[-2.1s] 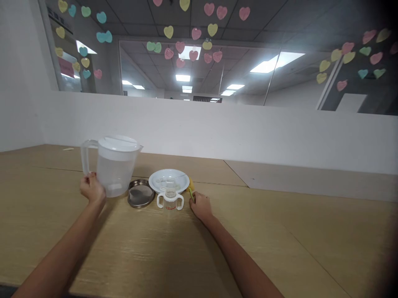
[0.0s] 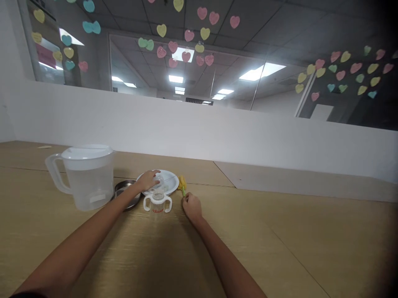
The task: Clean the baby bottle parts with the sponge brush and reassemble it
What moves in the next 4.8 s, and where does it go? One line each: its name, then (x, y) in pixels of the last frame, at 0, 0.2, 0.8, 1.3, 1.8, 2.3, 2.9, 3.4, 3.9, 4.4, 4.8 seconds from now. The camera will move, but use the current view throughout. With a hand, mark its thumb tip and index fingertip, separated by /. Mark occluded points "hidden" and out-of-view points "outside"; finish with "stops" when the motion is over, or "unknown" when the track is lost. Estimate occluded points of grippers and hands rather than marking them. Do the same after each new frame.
yellow sponge brush with green handle: (183, 188) (183, 188) (182, 189) (182, 190) (183, 189) (190, 172) (177, 173) (184, 172) (170, 183) (175, 175) (177, 172)
small whitish valve piece: hidden hidden hidden hidden (150, 175) (156, 162) (166, 168) (169, 162) (169, 158) (171, 161) (162, 160)
left hand: (159, 181)/(160, 173) (159, 181)/(160, 174) (150, 180)/(154, 178) (149, 187)/(152, 188) (149, 175)/(149, 175) (156, 165)/(155, 163) (166, 166)/(168, 169) (170, 158)/(170, 165) (171, 161)/(168, 160) (172, 162)/(171, 162) (165, 163)/(161, 161)
right hand: (186, 198)/(185, 200) (186, 198)/(185, 200) (185, 198)/(184, 201) (186, 198)/(184, 201) (186, 198)/(184, 199) (192, 185)/(189, 184) (183, 189)/(179, 184) (188, 187)/(185, 182) (179, 195)/(176, 188) (183, 189)/(178, 185) (185, 188)/(180, 182)

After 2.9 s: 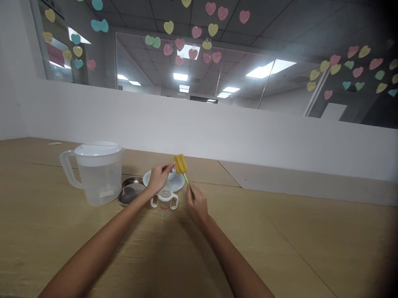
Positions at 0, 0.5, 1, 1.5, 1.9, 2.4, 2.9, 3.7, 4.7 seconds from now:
yellow sponge brush with green handle: (183, 172) (190, 171) (176, 181) (181, 174) (183, 171) (186, 172) (183, 174) (181, 175) (176, 181)
small whitish valve piece: (173, 167) (176, 161) (176, 158) (178, 160) (170, 159) (162, 160) (140, 195) stops
left hand: (173, 165)/(175, 168) (177, 157)/(177, 164) (178, 160)/(175, 159) (178, 161)/(178, 161) (172, 162)/(168, 159) (162, 164)/(160, 163) (141, 180)/(140, 176) (159, 178)/(159, 167) (173, 173)/(167, 171)

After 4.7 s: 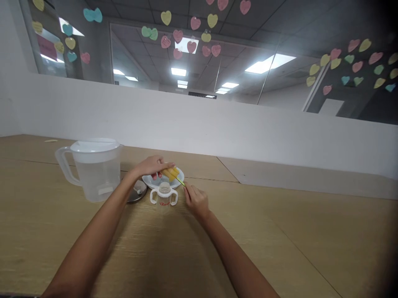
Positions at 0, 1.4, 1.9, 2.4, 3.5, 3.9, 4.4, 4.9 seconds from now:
yellow sponge brush with green handle: (176, 177) (176, 174) (179, 173) (178, 173) (188, 168) (182, 172) (186, 169) (185, 170)
clear plastic bottle cap: (163, 171) (136, 181) stops
clear silicone nipple: hidden hidden hidden (167, 176) (176, 157) (166, 152) (134, 181) hidden
left hand: (172, 169)/(166, 167) (141, 182)/(141, 175) (171, 182)/(171, 181) (169, 181)/(169, 178) (172, 159)/(174, 156) (162, 151)/(164, 154) (136, 187)/(137, 182) (166, 181)/(165, 179)
right hand: (186, 189)/(184, 183) (186, 187)/(183, 184) (187, 186)/(185, 182) (188, 186)/(186, 183) (193, 183)/(189, 180) stops

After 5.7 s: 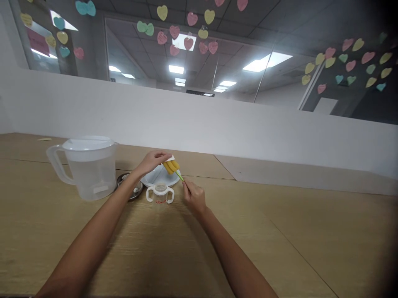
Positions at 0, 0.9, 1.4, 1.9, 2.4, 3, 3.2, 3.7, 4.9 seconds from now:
yellow sponge brush with green handle: (176, 171) (193, 164) (192, 165) (191, 164) (190, 159) (163, 166) (166, 168) (167, 168) (182, 182)
clear baby bottle with white handles: (160, 194) (160, 194) (160, 194) (161, 193) (161, 157) (152, 156) (161, 163) (163, 166) (171, 188)
white screw collar ring: (170, 158) (147, 165) (126, 190) stops
left hand: (171, 155)/(171, 157) (147, 169)/(150, 163) (130, 189)/(130, 185) (161, 201)/(168, 183) (164, 167)/(167, 152) (154, 158)/(158, 151) (161, 162)/(167, 160) (163, 165)/(172, 161) (174, 192)/(172, 162)
right hand: (185, 184)/(181, 179) (198, 174)/(195, 175) (197, 174)/(195, 176) (197, 174)/(194, 177) (194, 178)/(195, 169) (182, 184)/(176, 177) (180, 185)/(174, 178) (179, 183)/(176, 177) (188, 189)/(186, 186)

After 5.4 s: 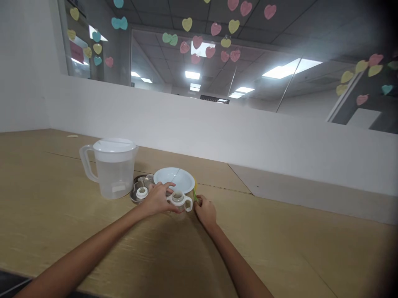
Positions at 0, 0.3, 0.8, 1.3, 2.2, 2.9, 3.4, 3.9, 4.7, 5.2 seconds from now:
yellow sponge brush with green handle: (195, 195) (194, 189) (199, 187) (195, 186) stops
clear silicone nipple: (141, 184) (141, 184) (141, 184) hidden hidden hidden hidden hidden (160, 172) (161, 182)
thin wire straw brush: (176, 175) (176, 175) (176, 175) (176, 175) (174, 176) (180, 160) (184, 153) (185, 159) (202, 139) (186, 147)
left hand: (180, 211)/(176, 185) (181, 209)/(178, 190) (170, 201)/(171, 188) (152, 187)/(149, 187) (155, 190)/(150, 192) (154, 182)/(147, 194) (155, 188)/(153, 192) (155, 184)/(150, 189) (158, 171)/(160, 170) (164, 182)/(165, 180)
right hand: (197, 202)/(196, 198) (196, 202)/(196, 199) (195, 203)/(195, 200) (196, 183)/(193, 182) (174, 182)/(177, 187) (183, 162)/(183, 171) (189, 158)/(187, 164) (187, 161)/(185, 168) (201, 152)/(204, 146) (179, 166)/(181, 162)

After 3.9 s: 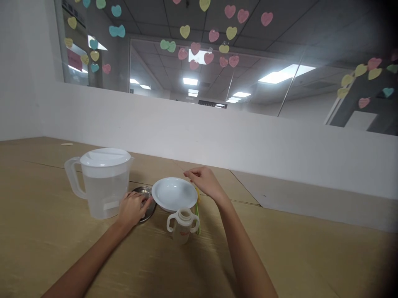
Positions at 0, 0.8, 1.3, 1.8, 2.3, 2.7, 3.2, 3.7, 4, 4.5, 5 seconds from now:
clear silicone nipple: hidden (158, 184) (159, 195) (164, 195) (165, 195) (166, 194) (168, 195) stops
thin wire straw brush: (186, 173) (205, 148) (187, 161) (183, 175) (180, 178) (177, 181) (173, 185) (173, 193) (171, 196) (171, 199) (173, 196)
left hand: (152, 198)/(147, 203) (155, 185)/(157, 183) (162, 196)/(164, 193) (162, 199)/(165, 199) (163, 199)/(165, 200) (165, 199)/(167, 200) (166, 200)/(168, 204) (165, 200)/(168, 204) (166, 200)/(170, 202) stops
right hand: (188, 172)/(186, 181) (204, 162)/(206, 155) (179, 180)/(181, 175) (173, 188)/(170, 188) (173, 189)/(169, 189) (173, 189)/(166, 191) (167, 183)/(167, 181) (173, 194)/(168, 197) (173, 196)/(167, 201) (177, 199)/(170, 204) (177, 196)/(172, 201)

